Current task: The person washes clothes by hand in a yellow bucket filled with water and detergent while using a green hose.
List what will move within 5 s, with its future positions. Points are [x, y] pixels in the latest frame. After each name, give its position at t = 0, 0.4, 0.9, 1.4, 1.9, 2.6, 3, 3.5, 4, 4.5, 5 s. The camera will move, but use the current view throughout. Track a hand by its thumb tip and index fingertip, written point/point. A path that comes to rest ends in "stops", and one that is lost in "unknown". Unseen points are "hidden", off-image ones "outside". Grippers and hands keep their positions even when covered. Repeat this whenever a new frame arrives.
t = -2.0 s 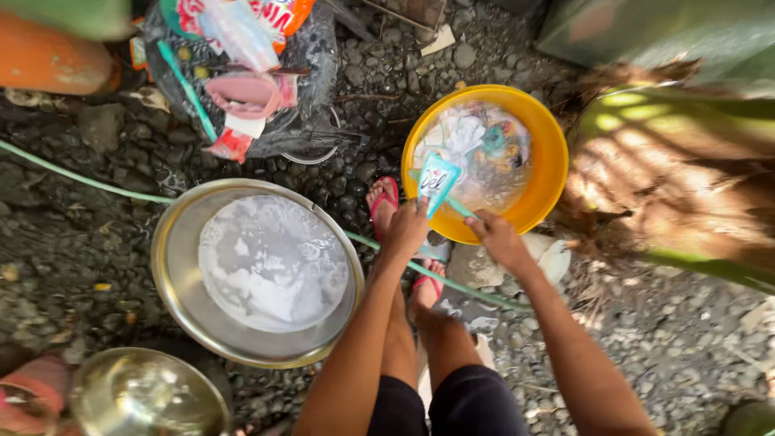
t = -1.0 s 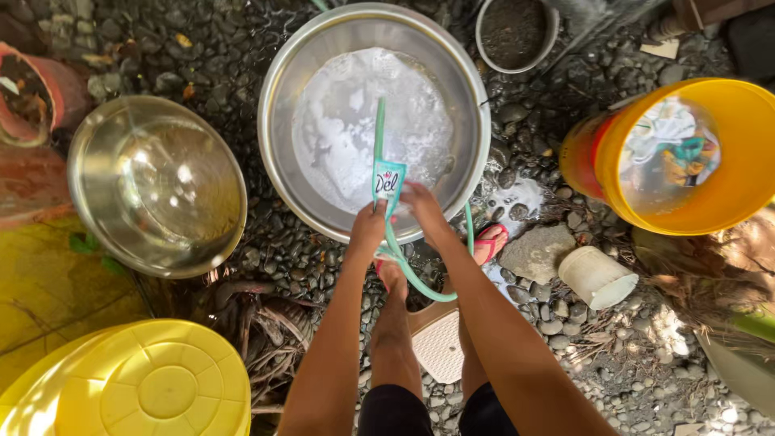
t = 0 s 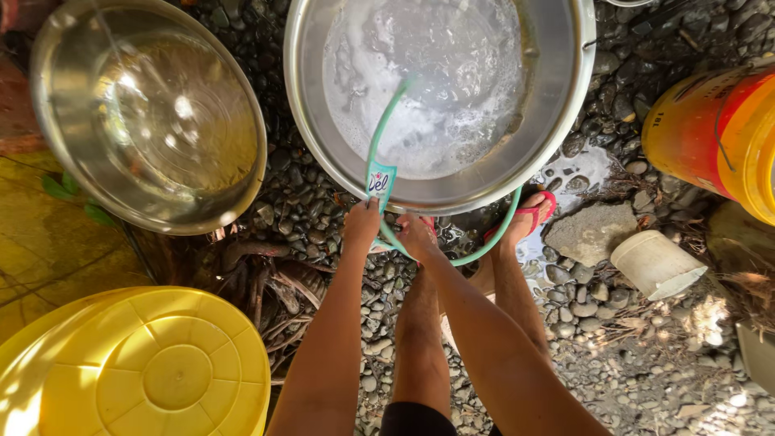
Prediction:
green garden hose: [392, 240] [406, 254] [432, 266] stops
teal Del sachet: [379, 187] [389, 199] [483, 197] outside outside outside outside outside [758, 313] [732, 308] [691, 306]
teal Del sachet: [380, 183] [390, 195] [490, 185] outside outside outside outside outside outside outside outside
left hand: [374, 198]/[378, 210] [384, 208]/[388, 218] [474, 207]/[476, 207] outside/[760, 211] outside outside outside outside outside/[761, 279] [757, 274]/[728, 274] [724, 269]/[696, 267]
right hand: [397, 238]/[401, 223] [420, 239]/[420, 237] [484, 202]/[468, 199] outside outside outside outside outside outside outside outside

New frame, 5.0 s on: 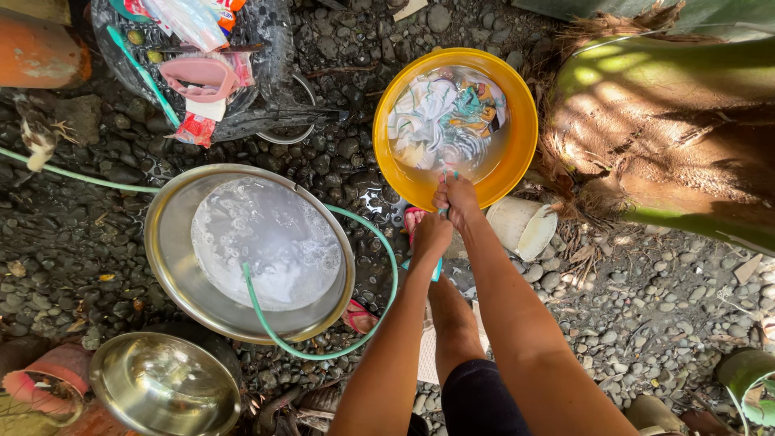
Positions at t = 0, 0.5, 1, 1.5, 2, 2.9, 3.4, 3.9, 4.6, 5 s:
teal Del sachet: [437, 257] [422, 239] [414, 225] [423, 218] [440, 211] [438, 209] [441, 207] [439, 207] [436, 213] [437, 206]
teal Del sachet: [447, 194] [419, 176] [419, 167] [428, 155] [441, 148] [426, 145] [432, 141] [433, 140] [429, 144] [432, 136]
bunch of wet colorful clothes: [446, 119] [446, 119] [457, 121] [455, 127] [466, 128] [464, 124] [464, 143] [470, 143] [471, 131] [464, 136]
left hand: [444, 219]/[441, 225] [423, 200]/[423, 211] [424, 195]/[420, 201] [429, 179]/[430, 193] [444, 177]/[448, 186] [440, 171]/[434, 175] [439, 175]/[434, 176] [443, 174]/[437, 175] [440, 176]/[431, 175] [439, 169]/[436, 171]
right hand: [447, 172]/[443, 178] [429, 143]/[428, 134] [415, 163]/[417, 146] [464, 122]/[469, 118] [474, 99]/[478, 98] [426, 159]/[431, 131] [457, 120]/[465, 112] [481, 116]/[491, 107] [430, 153]/[430, 143] [461, 127]/[464, 124]

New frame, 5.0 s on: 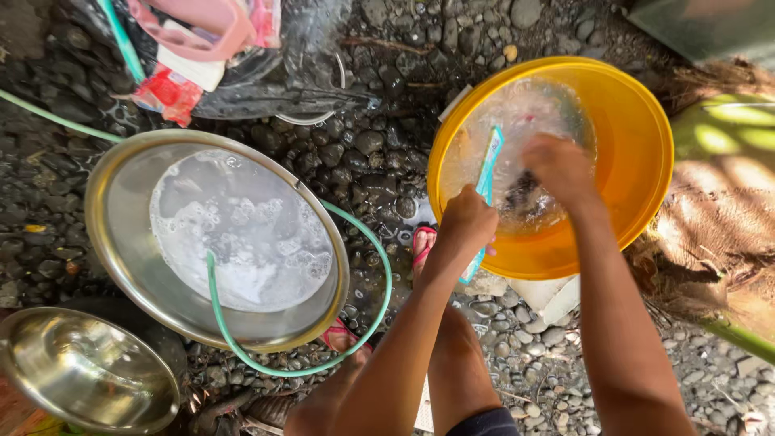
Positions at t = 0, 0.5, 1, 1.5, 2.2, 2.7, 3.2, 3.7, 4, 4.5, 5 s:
teal Del sachet: [473, 257] [480, 252] [491, 250] [493, 298] [403, 243] outside outside outside stops
teal Del sachet: [489, 161] [512, 166] [524, 169] [551, 209] [549, 186] [510, 191] [499, 187] [491, 202] [459, 218] [501, 238] [546, 251]
bunch of wet colorful clothes: [523, 163] [520, 159] [497, 138] stops
left hand: [487, 207]/[480, 205] [500, 202]/[502, 210] [507, 197]/[523, 213] [507, 267]/[514, 255] [405, 194]/[431, 204] outside outside [200, 61]/[202, 56] [474, 257]/[477, 238] [503, 257]/[514, 254] [549, 255]/[557, 261]
right hand: [522, 150]/[525, 146] [535, 133]/[548, 134] [543, 206]/[521, 214] [522, 247]/[498, 245] [549, 205]/[531, 211] [507, 208]/[490, 215] [495, 204]/[483, 206] [475, 224]/[476, 209] [466, 238]/[458, 237] [506, 257]/[488, 260] [550, 277]/[542, 269]

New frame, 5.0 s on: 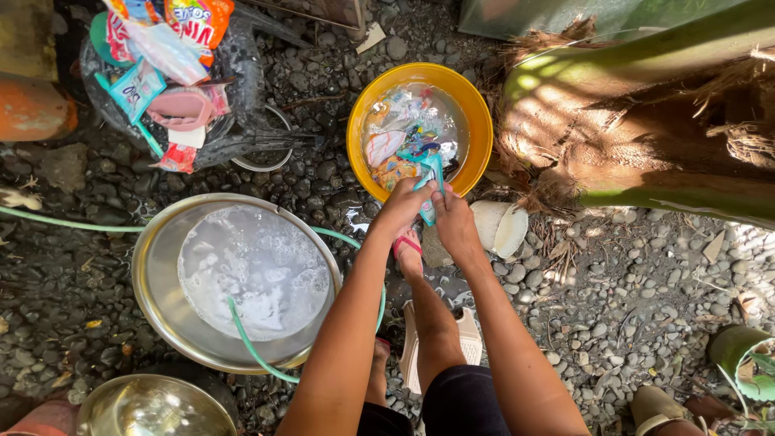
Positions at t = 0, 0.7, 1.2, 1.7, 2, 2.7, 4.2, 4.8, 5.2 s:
teal Del sachet: [431, 182] [429, 184] [426, 185] [427, 190] [409, 185] [414, 197] [413, 185] [403, 202] [412, 200]
bunch of wet colorful clothes: [408, 136] [408, 136] [408, 136] [408, 136] [408, 136] [410, 156] [398, 152] stops
left hand: [433, 183]/[443, 187] [431, 186]/[436, 186] [426, 172]/[431, 175] [421, 160]/[423, 170] [400, 177]/[397, 177] [407, 180]/[402, 187] [398, 207]/[403, 205] [395, 220]/[401, 223] [403, 227]/[404, 230]
right hand: [436, 193]/[437, 195] [438, 194]/[436, 209] [426, 202]/[420, 213] [421, 194]/[417, 190] [408, 176]/[407, 174] [410, 178]/[409, 186] [425, 189]/[417, 196] [395, 212]/[394, 220] [412, 193]/[409, 195]

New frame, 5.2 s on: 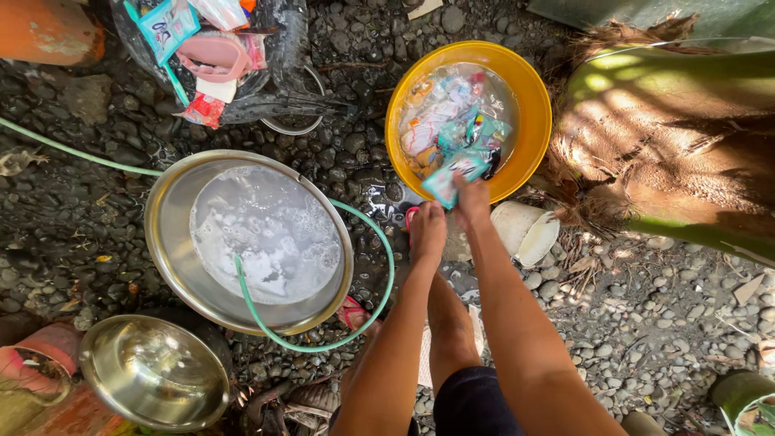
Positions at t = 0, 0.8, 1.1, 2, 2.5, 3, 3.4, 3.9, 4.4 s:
teal Del sachet: [453, 178] [434, 194] [426, 184] [409, 190] [433, 197] stops
left hand: [437, 204]/[436, 208] [428, 201]/[426, 203] [419, 195]/[415, 202] [430, 201]/[426, 208] [432, 189]/[428, 193] [429, 193]/[418, 197] stops
right hand: [454, 170]/[451, 172] [433, 192]/[435, 189] [430, 206]/[430, 190] [406, 191]/[417, 183] [445, 178]/[436, 182] [435, 185]/[429, 188] [427, 173]/[417, 182] [433, 175]/[421, 183] [433, 179]/[425, 185]

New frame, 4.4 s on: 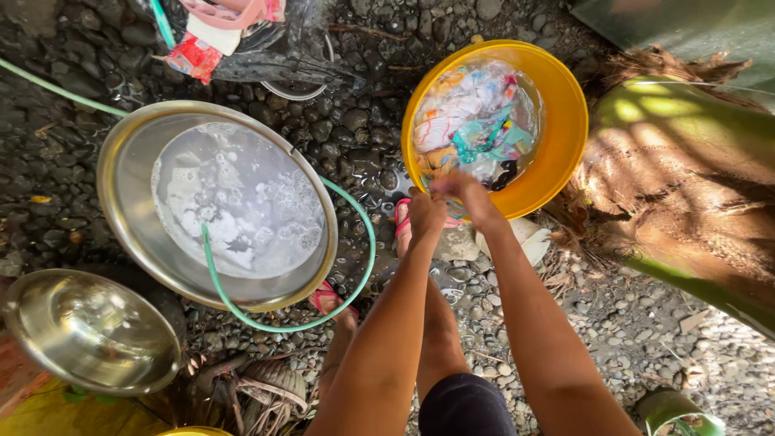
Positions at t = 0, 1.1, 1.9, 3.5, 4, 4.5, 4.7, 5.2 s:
teal Del sachet: [438, 197] [441, 197] [446, 198] [400, 63] hidden hidden hidden hidden
left hand: [435, 191]/[419, 192] [456, 201]/[433, 197] [448, 209]/[452, 213] [395, 188]/[402, 197] [374, 211]/[383, 220] [401, 192]/[406, 196] [428, 166]/[433, 169] [457, 142]/[429, 132]
right hand: [444, 179]/[435, 184] [454, 197]/[447, 202] [447, 187]/[446, 184] [406, 68]/[412, 48] unknown

